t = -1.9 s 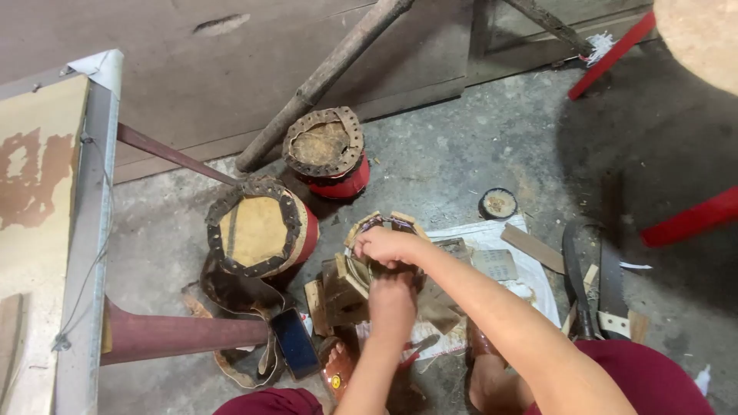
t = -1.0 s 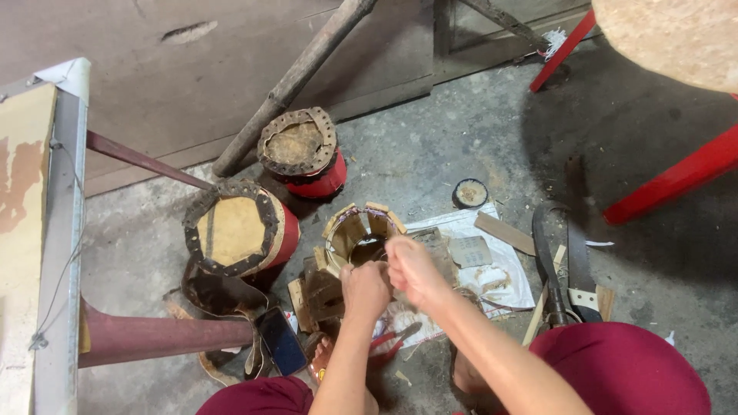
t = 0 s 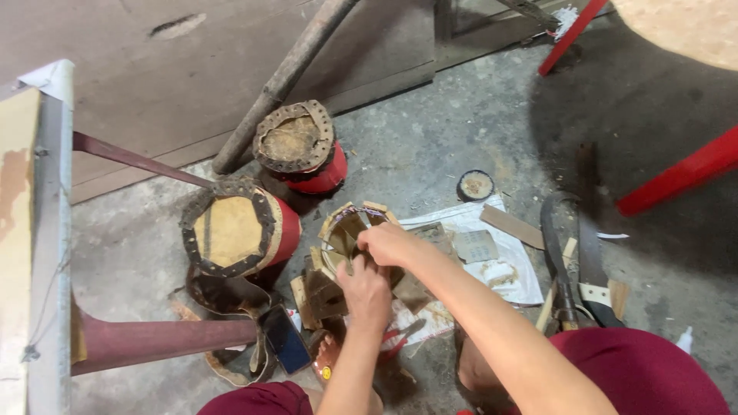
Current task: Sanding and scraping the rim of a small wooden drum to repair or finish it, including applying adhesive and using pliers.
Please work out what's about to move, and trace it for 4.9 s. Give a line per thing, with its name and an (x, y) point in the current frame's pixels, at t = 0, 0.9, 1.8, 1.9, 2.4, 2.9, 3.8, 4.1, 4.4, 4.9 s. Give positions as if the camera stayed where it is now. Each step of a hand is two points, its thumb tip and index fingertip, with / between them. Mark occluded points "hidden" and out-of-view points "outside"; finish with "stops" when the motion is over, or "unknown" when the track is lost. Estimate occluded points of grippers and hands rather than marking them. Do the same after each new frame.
thin purple string: (382, 257) (364, 235) (377, 263) (379, 267) (386, 275) (387, 274) (363, 237) (370, 244) (376, 252) (389, 265)
left hand: (383, 263)/(383, 262) (383, 270)/(368, 257) (382, 267)/(383, 264) (381, 265)/(382, 265) (380, 288)/(380, 276) (379, 275)/(380, 274) (383, 269)/(376, 260) (380, 274)/(375, 270) (379, 271)/(378, 270) (382, 270)/(382, 268)
right hand: (375, 247)/(362, 252) (382, 245)/(393, 254) (381, 252)/(389, 262) (389, 253)/(401, 270) (399, 281)/(396, 283) (409, 245)/(396, 243) (381, 250)/(379, 258) (377, 268)/(390, 279) (369, 252)/(364, 263) (396, 268)/(406, 275)

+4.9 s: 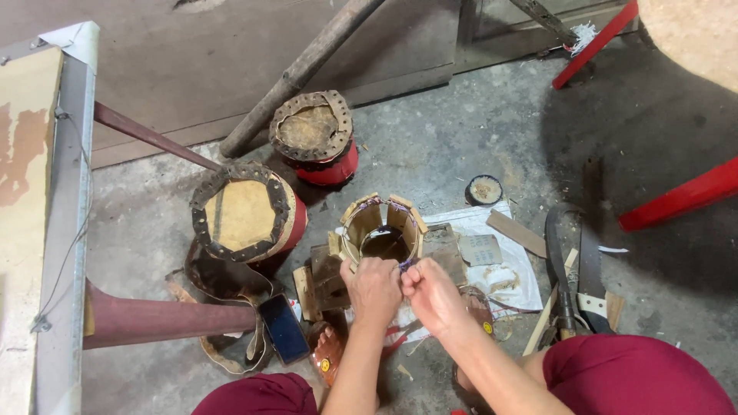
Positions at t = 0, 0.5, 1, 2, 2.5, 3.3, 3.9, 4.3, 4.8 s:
right hand: (414, 268)/(425, 275) (406, 291)/(397, 289) (407, 302)/(398, 298) (392, 257)/(390, 258) (395, 266)/(404, 273) (406, 274)/(418, 279) (410, 277)/(415, 281) (410, 274)/(409, 263) (386, 250)/(378, 254)

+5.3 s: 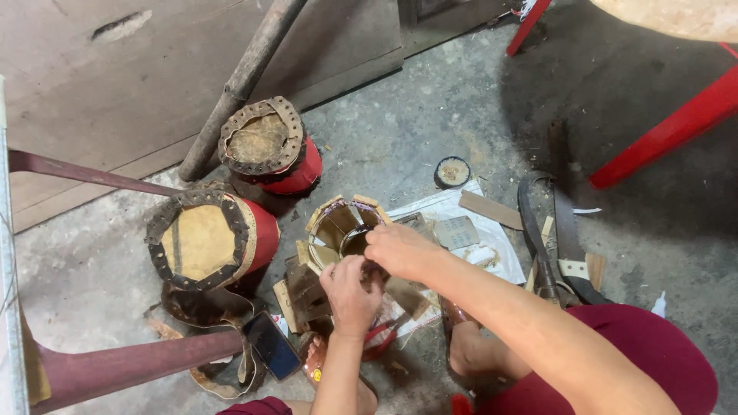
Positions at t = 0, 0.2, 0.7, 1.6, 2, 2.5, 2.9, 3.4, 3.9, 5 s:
left hand: (380, 267)/(367, 255) (370, 265)/(374, 261) (375, 265)/(377, 259) (377, 267)/(378, 262) (381, 267)/(384, 265) (374, 266)/(378, 261) (382, 265)/(390, 257) (390, 262)/(390, 259) (386, 263)/(389, 260) (386, 280)/(387, 266)
right hand: (370, 254)/(380, 259) (376, 262)/(386, 265) (388, 260)/(385, 258) (393, 273)/(389, 268) (390, 266)/(385, 261) (390, 283)/(385, 262) (392, 282)/(390, 259) (393, 280)/(389, 259) (403, 275)/(391, 261) (387, 261)/(386, 267)

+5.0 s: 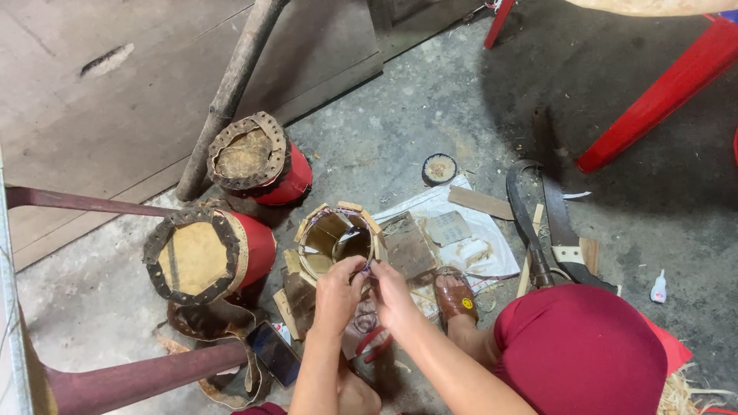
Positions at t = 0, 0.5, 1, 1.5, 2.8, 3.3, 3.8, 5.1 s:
left hand: (366, 276)/(366, 262) (365, 275)/(362, 265) (363, 275)/(366, 269) (362, 291)/(358, 270) (356, 284)/(354, 271) (351, 275)/(350, 272) (359, 275)/(355, 273) (363, 279)/(364, 279)
right hand: (369, 259)/(368, 264) (374, 267)/(367, 268) (364, 271)/(364, 262) (373, 268)/(370, 270) (372, 276)/(371, 278) (379, 273)/(377, 271) (367, 278)/(364, 276) (369, 274)/(365, 273)

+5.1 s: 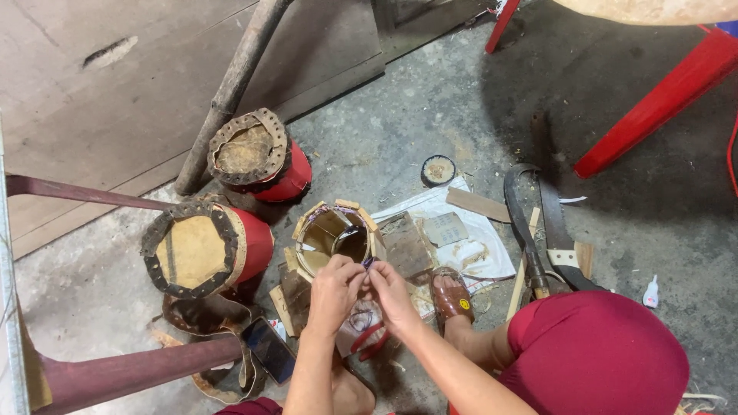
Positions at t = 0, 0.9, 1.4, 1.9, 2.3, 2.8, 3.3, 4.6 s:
thin purple string: (369, 262) (365, 267) (365, 272) stops
left hand: (364, 275)/(365, 275) (363, 275)/(363, 278) (362, 277)/(363, 282) (360, 275)/(363, 279) (365, 285)/(367, 277) (347, 273)/(353, 272) (338, 257)/(336, 257) (364, 278)/(364, 278)

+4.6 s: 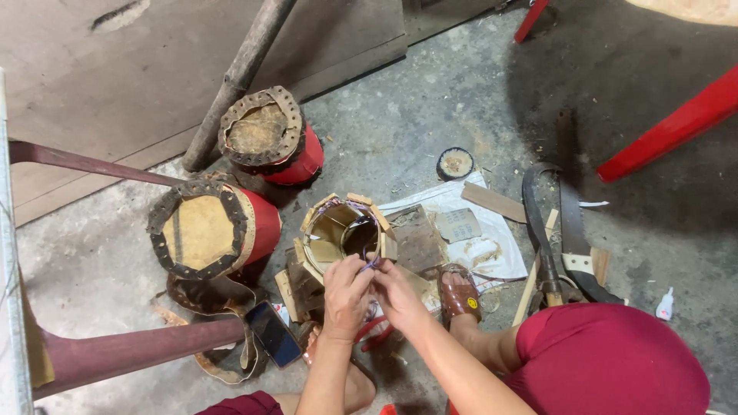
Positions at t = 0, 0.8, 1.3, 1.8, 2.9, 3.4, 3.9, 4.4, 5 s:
thin purple string: (371, 264) (372, 264) (357, 257) (375, 262) (379, 260) hidden hidden hidden (366, 259)
left hand: (376, 271)/(376, 271) (367, 269)/(366, 274) (362, 273)/(365, 279) (364, 269)/(367, 263) (375, 265)/(379, 265) (370, 267)/(373, 271) (369, 269)/(373, 264) (366, 263)/(367, 264) (350, 252)/(348, 253)
right hand: (372, 269)/(369, 261) (386, 268)/(377, 268) (357, 241)/(359, 246) (378, 302)/(370, 285) (382, 262)/(378, 264) (378, 263)/(375, 254) (375, 267)/(373, 269) (375, 253)/(363, 248) (383, 264)/(384, 268)

